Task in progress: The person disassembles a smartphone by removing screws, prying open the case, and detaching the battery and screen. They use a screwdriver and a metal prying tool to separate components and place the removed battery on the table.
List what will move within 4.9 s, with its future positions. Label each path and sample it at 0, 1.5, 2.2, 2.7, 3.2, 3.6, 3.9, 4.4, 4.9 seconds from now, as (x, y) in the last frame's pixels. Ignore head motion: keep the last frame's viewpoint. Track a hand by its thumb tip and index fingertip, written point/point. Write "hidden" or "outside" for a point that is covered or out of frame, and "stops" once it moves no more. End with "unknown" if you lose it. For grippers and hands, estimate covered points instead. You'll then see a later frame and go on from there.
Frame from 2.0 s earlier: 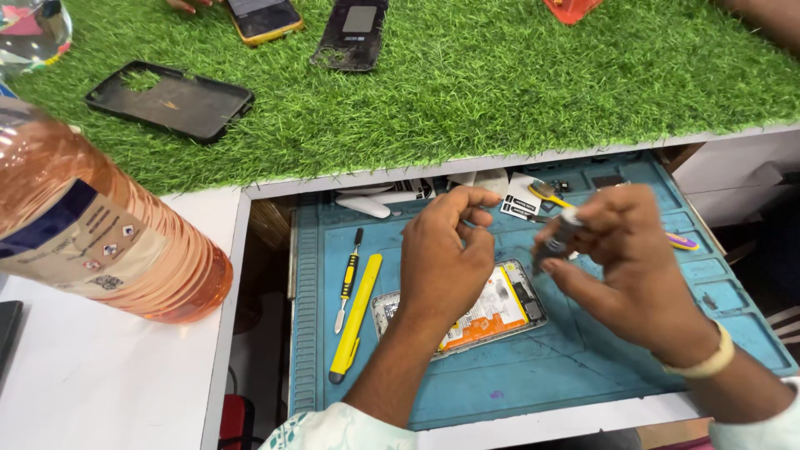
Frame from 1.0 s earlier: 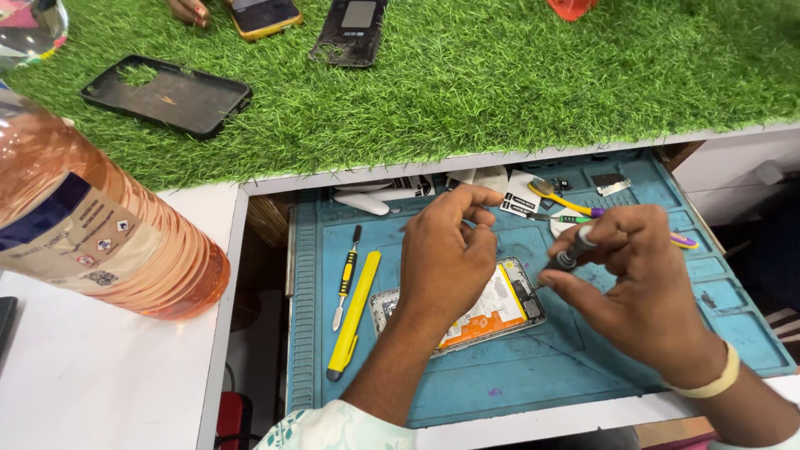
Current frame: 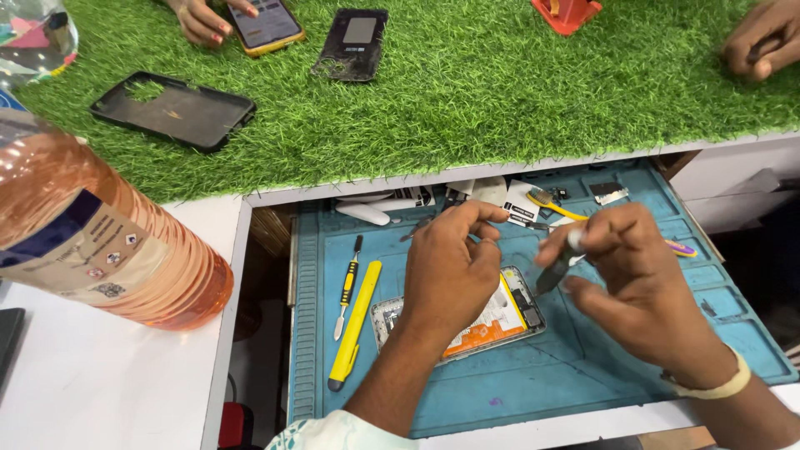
dark precision screwdriver with silver cap: (559, 264) (559, 269) (567, 268) (569, 263) (563, 273) (557, 278) (580, 289) (573, 293) (576, 299)
left hand: (484, 245)/(499, 217) (529, 281)/(565, 254) (572, 305)/(547, 275) (532, 276)/(547, 240) (486, 246)/(506, 221) stops
right hand: (564, 285)/(585, 243) (570, 261)/(585, 242) (573, 263)/(600, 253) (548, 280)/(603, 229) (547, 293)/(595, 243) (541, 298)/(594, 254) (562, 306)/(620, 255) (555, 317)/(612, 266) (559, 318)/(618, 273)

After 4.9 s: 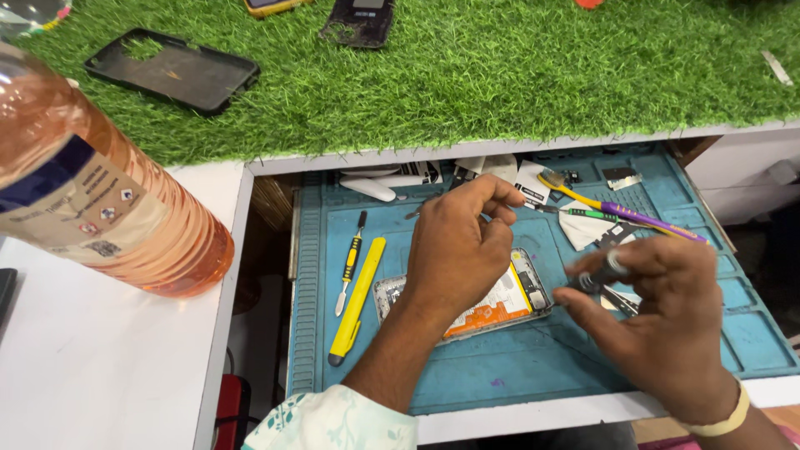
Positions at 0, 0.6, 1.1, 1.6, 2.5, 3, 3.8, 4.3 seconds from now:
dark precision screwdriver with silver cap: (588, 280) (574, 278) (568, 266) (564, 266) (578, 253) (586, 271) (593, 265) (591, 272)
left hand: (497, 223)/(515, 201) (497, 223)/(513, 202) (490, 217)/(507, 198) (490, 216)/(503, 196) (496, 209)/(507, 192) (504, 209)/(514, 191) stops
right hand: (568, 300)/(635, 254) (579, 293)/(613, 251) (551, 288)/(598, 231) (545, 285)/(604, 228) (563, 273)/(615, 216) (578, 289)/(621, 240) (581, 287)/(639, 235) (576, 296)/(635, 245)

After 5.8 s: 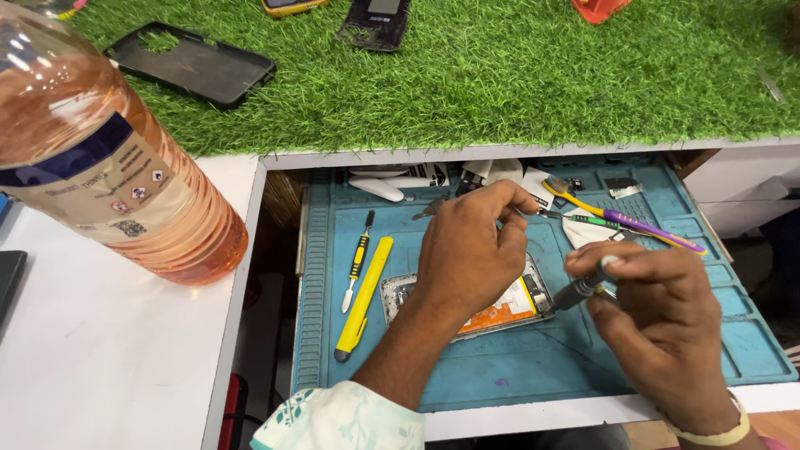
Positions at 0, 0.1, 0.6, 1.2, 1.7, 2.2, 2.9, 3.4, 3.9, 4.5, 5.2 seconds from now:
dark precision screwdriver with silver cap: (581, 288) (577, 280) (579, 283) (591, 279) (589, 280) (586, 282) (593, 278) (580, 275) (577, 251) (574, 264) (580, 269)
left hand: (516, 220)/(527, 208) (516, 222)/(528, 207) (513, 222)/(529, 208) (558, 292)/(599, 268) (576, 303)/(588, 276) (584, 319)/(566, 287) (600, 305)/(610, 271) (585, 313)/(557, 269) (573, 271)/(570, 252) (561, 277)/(561, 267) (588, 286)/(577, 274)
right hand: (586, 306)/(611, 267) (583, 297)/(617, 252) (575, 304)/(607, 251) (626, 273)/(627, 268) (611, 278)/(624, 260) (607, 281)/(621, 265) (607, 274)/(630, 262) (613, 270)/(640, 263) (642, 268)/(632, 231) (669, 257)/(638, 239) (625, 267)/(613, 266)

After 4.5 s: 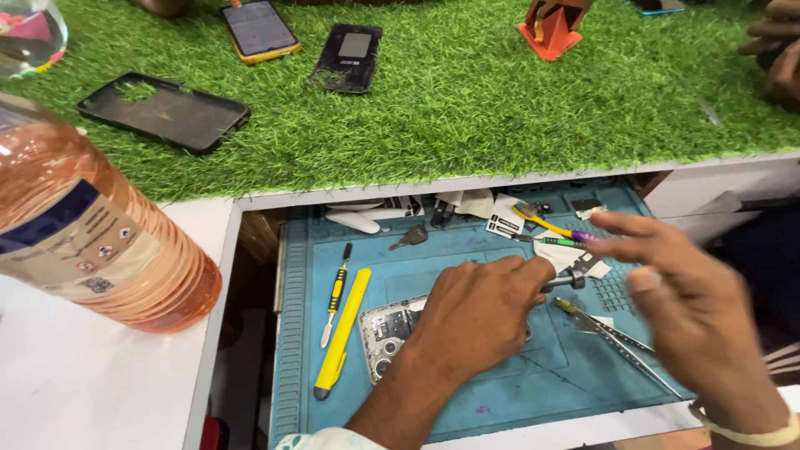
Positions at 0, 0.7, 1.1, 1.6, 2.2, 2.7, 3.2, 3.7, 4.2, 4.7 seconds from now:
left hand: (537, 298)/(536, 289) (561, 306)/(551, 295) (549, 297)/(544, 291) (561, 272)/(547, 298) (557, 274)/(551, 283) (556, 282)/(548, 278) (557, 287)/(541, 288) (554, 280)/(541, 284) (561, 285)/(538, 288) (534, 282)/(524, 287)
right hand: (631, 275)/(604, 258) (597, 285)/(587, 283) (585, 293)/(572, 262) (564, 285)/(568, 277) (576, 264)/(582, 277) (590, 270)/(571, 263) (561, 278)/(557, 281) (560, 276)/(559, 272) (590, 260)/(581, 257) (564, 282)/(570, 282)

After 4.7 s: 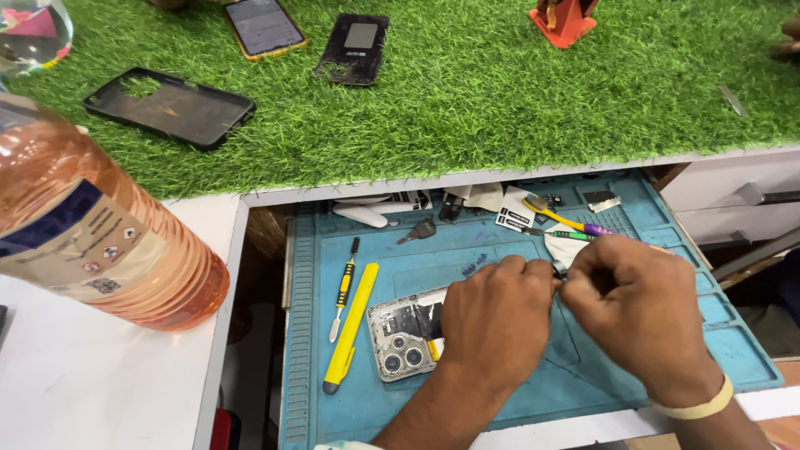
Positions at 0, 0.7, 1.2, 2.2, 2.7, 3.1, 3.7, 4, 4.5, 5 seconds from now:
dark precision screwdriver with silver cap: (556, 276) (528, 244) (663, 286) hidden hidden hidden hidden hidden hidden hidden
opened smartphone with exposed orange-and-white battery: (450, 324) (450, 324) (458, 316) (505, 259) (481, 256) (472, 236) (495, 247) (530, 258) (514, 256) (491, 254)
left hand: (550, 281)/(539, 285) (531, 238)/(537, 237) (485, 351)/(476, 249) (342, 292)/(358, 239) (343, 303)/(359, 265) (361, 267)/(353, 237) (502, 257)/(487, 236) (409, 273)/(386, 238) (404, 305)/(394, 286) (406, 307)/(396, 291)
right hand: (580, 280)/(586, 281) (610, 279)/(607, 229) (652, 294)/(664, 265) (590, 257)/(575, 232) (581, 250)/(548, 234) (549, 233)/(542, 214) (518, 262)/(498, 210) (550, 260)/(524, 239) (551, 261)/(512, 238) (528, 264)/(483, 236)

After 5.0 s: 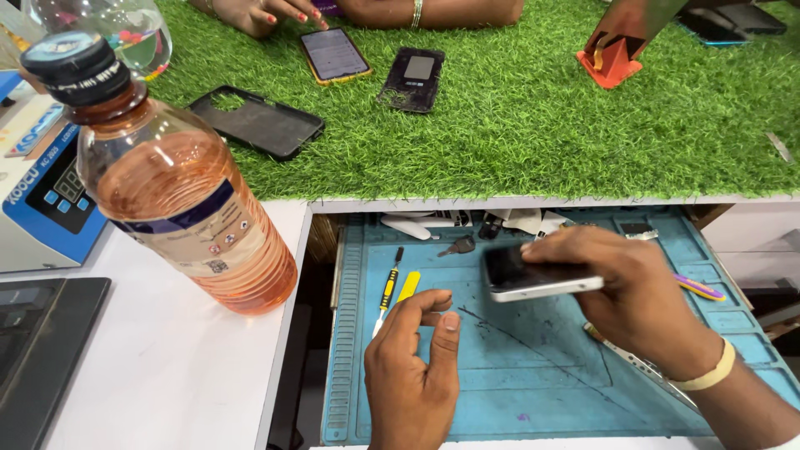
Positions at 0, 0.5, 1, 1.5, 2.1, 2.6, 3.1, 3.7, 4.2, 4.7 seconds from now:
opened smartphone with exposed orange-and-white battery: (540, 271) (580, 246) (558, 292) (570, 294) (582, 289) (591, 291) (611, 308) (627, 323) (612, 340) (604, 337)
left hand: (454, 314)/(443, 299) (476, 328)/(458, 287) (508, 327)/(492, 329) (530, 364)/(509, 321) (530, 380)/(497, 301) (496, 342)/(480, 327) (492, 342)/(476, 316) (498, 345)/(467, 283) (485, 343)/(453, 258) (478, 325)/(461, 248)
right hand: (573, 285)/(531, 254) (605, 261)/(584, 253) (580, 307)/(567, 270) (586, 312)/(579, 269) (594, 308)/(588, 269) (597, 318)/(604, 270) (595, 349)/(630, 299) (604, 365)/(635, 319) (591, 379)/(611, 335) (580, 372)/(601, 345)

